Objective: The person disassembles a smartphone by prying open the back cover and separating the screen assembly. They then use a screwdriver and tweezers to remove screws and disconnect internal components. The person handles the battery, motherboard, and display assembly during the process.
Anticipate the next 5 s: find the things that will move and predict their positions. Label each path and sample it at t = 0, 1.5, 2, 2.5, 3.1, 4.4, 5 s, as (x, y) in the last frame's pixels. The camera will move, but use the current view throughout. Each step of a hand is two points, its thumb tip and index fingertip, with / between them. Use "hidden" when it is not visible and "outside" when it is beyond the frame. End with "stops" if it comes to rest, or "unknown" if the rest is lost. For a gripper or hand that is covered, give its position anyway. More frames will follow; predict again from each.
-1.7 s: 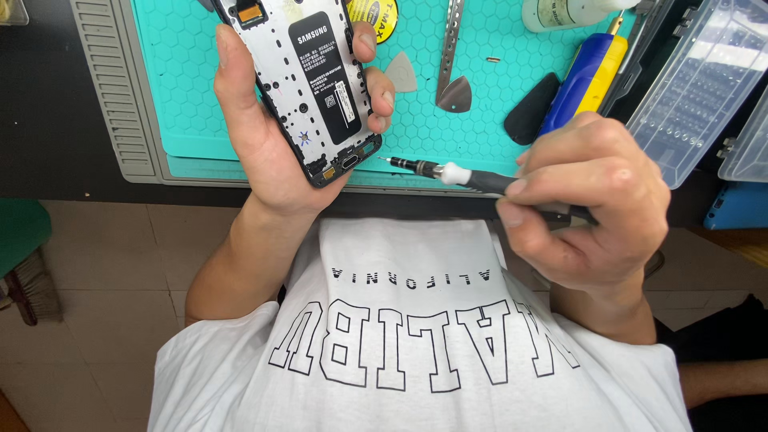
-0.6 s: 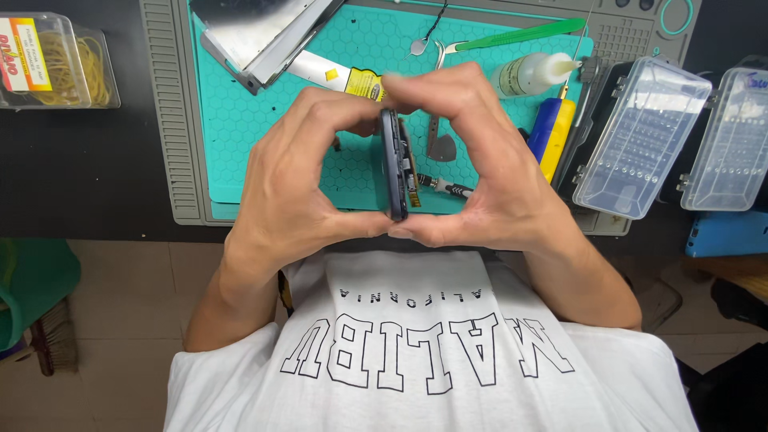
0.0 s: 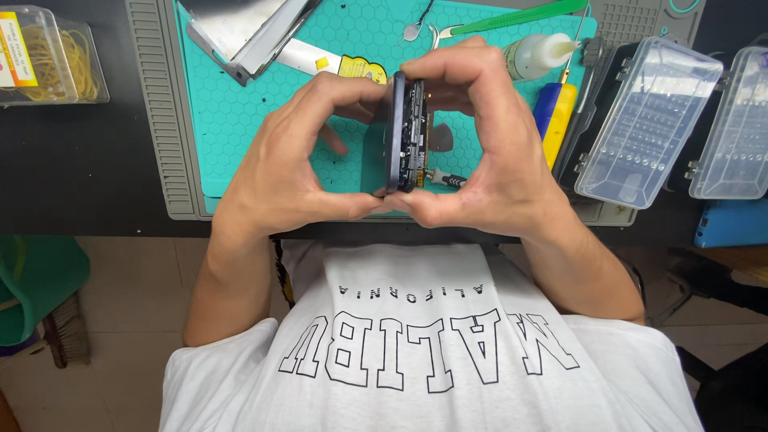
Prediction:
phone body with battery and motherboard: (415, 134) (451, 200) (448, 213) (437, 208) (426, 188) (341, 214) (365, 140)
dark phone back cover: (396, 134) (415, 190) (418, 212) (406, 173) (391, 191) hidden (358, 141)
left hand: (393, 207)/(384, 102) (424, 239)/(407, 159) (432, 254)/(410, 178) (419, 229)/(406, 121) (402, 219)/(387, 132) (285, 155)/(359, 130) (386, 247)/(327, 122)
right hand: (389, 198)/(416, 74) (463, 191)/(475, 90) (450, 206)/(462, 150) (443, 208)/(500, 114) (400, 242)/(439, 153) (321, 180)/(294, 141) (366, 214)/(368, 79)

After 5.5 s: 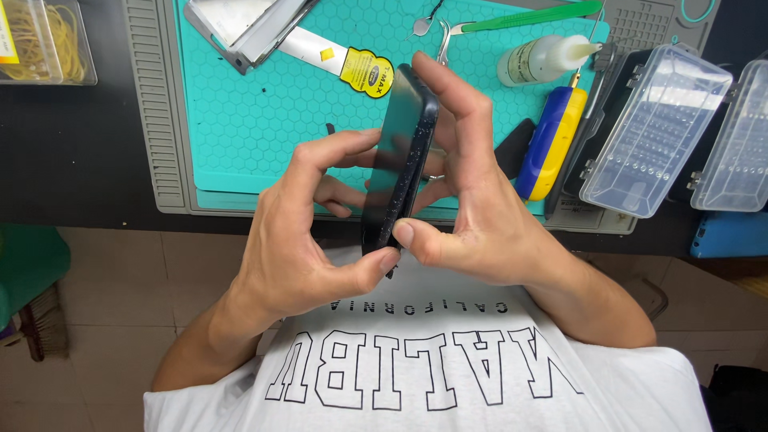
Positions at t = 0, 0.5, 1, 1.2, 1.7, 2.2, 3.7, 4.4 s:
phone body with battery and motherboard: (412, 178) (407, 216) (421, 256) (417, 256) (400, 250) (383, 262) (403, 221) (389, 230)
dark phone back cover: (395, 166) (391, 207) (409, 249) (405, 252) (362, 241) (322, 258) (365, 221) (327, 227)
left hand: (391, 262)/(372, 143) (396, 290)/(375, 171) (402, 328)/(383, 178) (406, 325)/(394, 182) (397, 319)/(374, 184) (356, 310)/(354, 190) (350, 256)/(376, 171) (307, 253)/(346, 168)
right hand: (390, 232)/(423, 72) (397, 248)/(397, 133) (418, 295)/(418, 190) (418, 308)/(418, 203) (394, 336)/(427, 204) (393, 332)/(416, 234) (407, 287)/(456, 214) (410, 292)/(445, 231)

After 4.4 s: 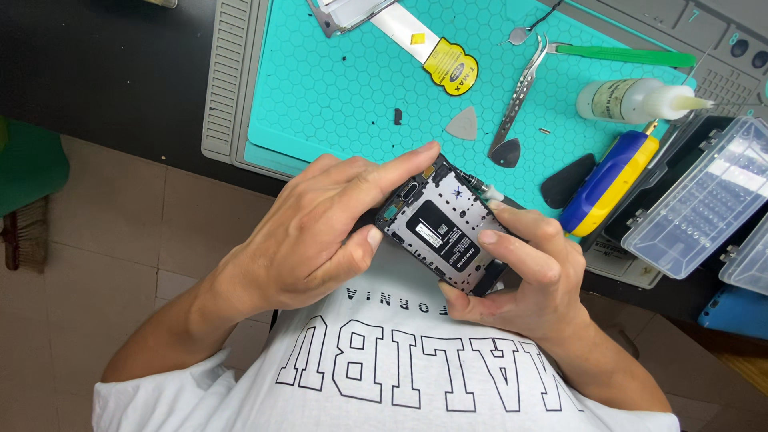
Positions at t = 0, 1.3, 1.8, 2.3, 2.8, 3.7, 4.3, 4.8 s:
phone body with battery and motherboard: (446, 230) (445, 267) (452, 271) (454, 274) (460, 264) (463, 276) (456, 292) (451, 290)
dark phone back cover: (384, 212) (395, 253) (401, 255) (400, 262) (407, 250) (409, 265) (450, 257) (443, 256)
left hand: (369, 234)/(426, 158) (366, 300)/(421, 210) (374, 300)/(425, 216) (380, 320)/(436, 224) (398, 310)/(444, 205) (389, 308)/(430, 231) (381, 320)/(421, 260) (381, 293)/(410, 265)
right hand: (441, 295)/(498, 244) (454, 331)/(495, 269) (460, 330)/(502, 276) (472, 339)/(503, 270) (472, 332)/(512, 266) (472, 335)/(513, 282) (481, 345)/(506, 295) (484, 341)/(502, 297)

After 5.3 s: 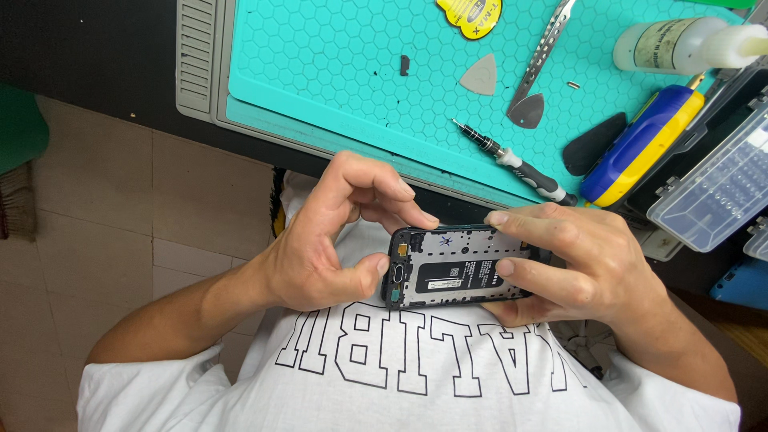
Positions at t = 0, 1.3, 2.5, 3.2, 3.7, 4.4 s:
phone body with battery and motherboard: (466, 266) (465, 277) (518, 214) (505, 154) (500, 164) (500, 150)
dark phone back cover: (450, 229) (385, 276) (459, 192) (435, 196) (439, 198) (431, 191)
left hand: (386, 264)/(399, 201) (395, 250)/(433, 215) (468, 227)/(451, 82) (438, 206)/(441, 54) (447, 218)/(450, 54) (442, 203)/(449, 41)
right hand: (492, 319)/(511, 272) (487, 324)/(487, 267) (536, 253)/(500, 198) (566, 208)/(504, 177) (560, 220)/(483, 150) (565, 196)/(492, 145)

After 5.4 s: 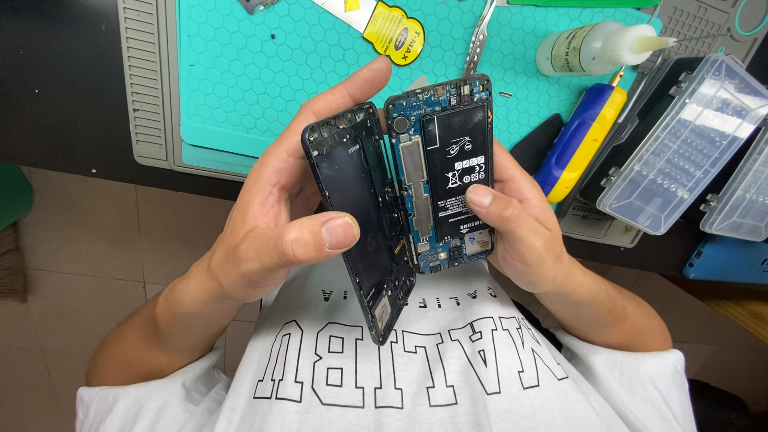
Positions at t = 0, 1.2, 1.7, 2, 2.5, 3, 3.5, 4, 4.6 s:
phone body with battery and motherboard: (440, 174) (455, 177) (443, 184) (434, 193) (463, 147) (488, 140) (489, 133) (470, 142) (460, 167)
dark phone back cover: (360, 216) (334, 209) (362, 211) (371, 230) (359, 178) (370, 200) (276, 106) (299, 107) (318, 97)
left hand: (350, 229)/(382, 76) (319, 174)/(344, 83) (348, 140)/(372, 78) (375, 139)/(407, 85) (357, 151)/(295, 34) (404, 205)/(277, 35) (307, 90)/outside (332, 94)/outside (425, 190)/(431, 170)
right hand: (473, 195)/(441, 140) (482, 189)/(453, 143) (459, 231)/(438, 144) (452, 250)/(426, 152) (443, 228)/(459, 117) (433, 218)/(492, 117) (506, 144)/(477, 138) (490, 171)/(459, 118) (503, 177)/(480, 178)

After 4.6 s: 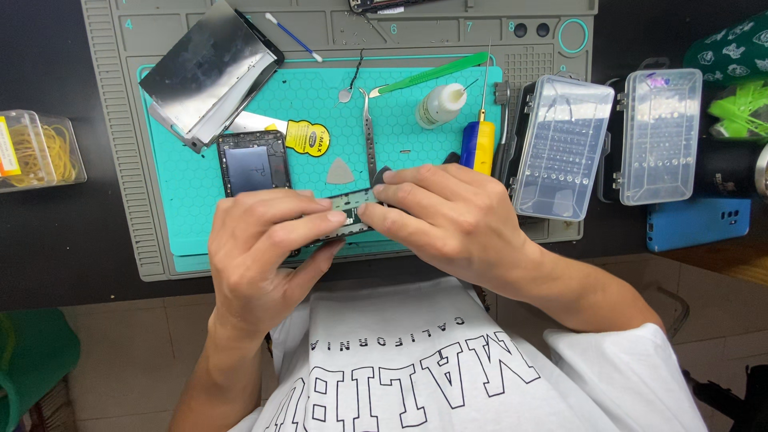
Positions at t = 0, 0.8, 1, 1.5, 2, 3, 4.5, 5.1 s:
phone body with battery and motherboard: (353, 214) (360, 244) (357, 243) (356, 247) (353, 244) (353, 245) (348, 245) (338, 228)
stack of reflective display layers: (211, 77) (231, 67) (232, 72) (153, 13) (184, 146) (176, 161) stops
small black SIM tray: hidden hidden hidden hidden (202, 26) hidden (221, 62) (197, 61)
left hand: (339, 237)/(330, 222) (241, 120)/(205, 62) (256, 129)/(205, 61) (191, 80)/(123, 44) (213, 191)/(170, 117) (156, 36)/(178, 49) (207, 72)/(203, 56) (290, 237)/(308, 229)
right hand: (382, 211)/(370, 217) (386, 253)/(384, 253) (384, 253)/(382, 252) (386, 257)/(381, 254) (383, 254)/(378, 250) (382, 252)/(378, 251) (374, 248)/(369, 252) (374, 226)/(376, 227)

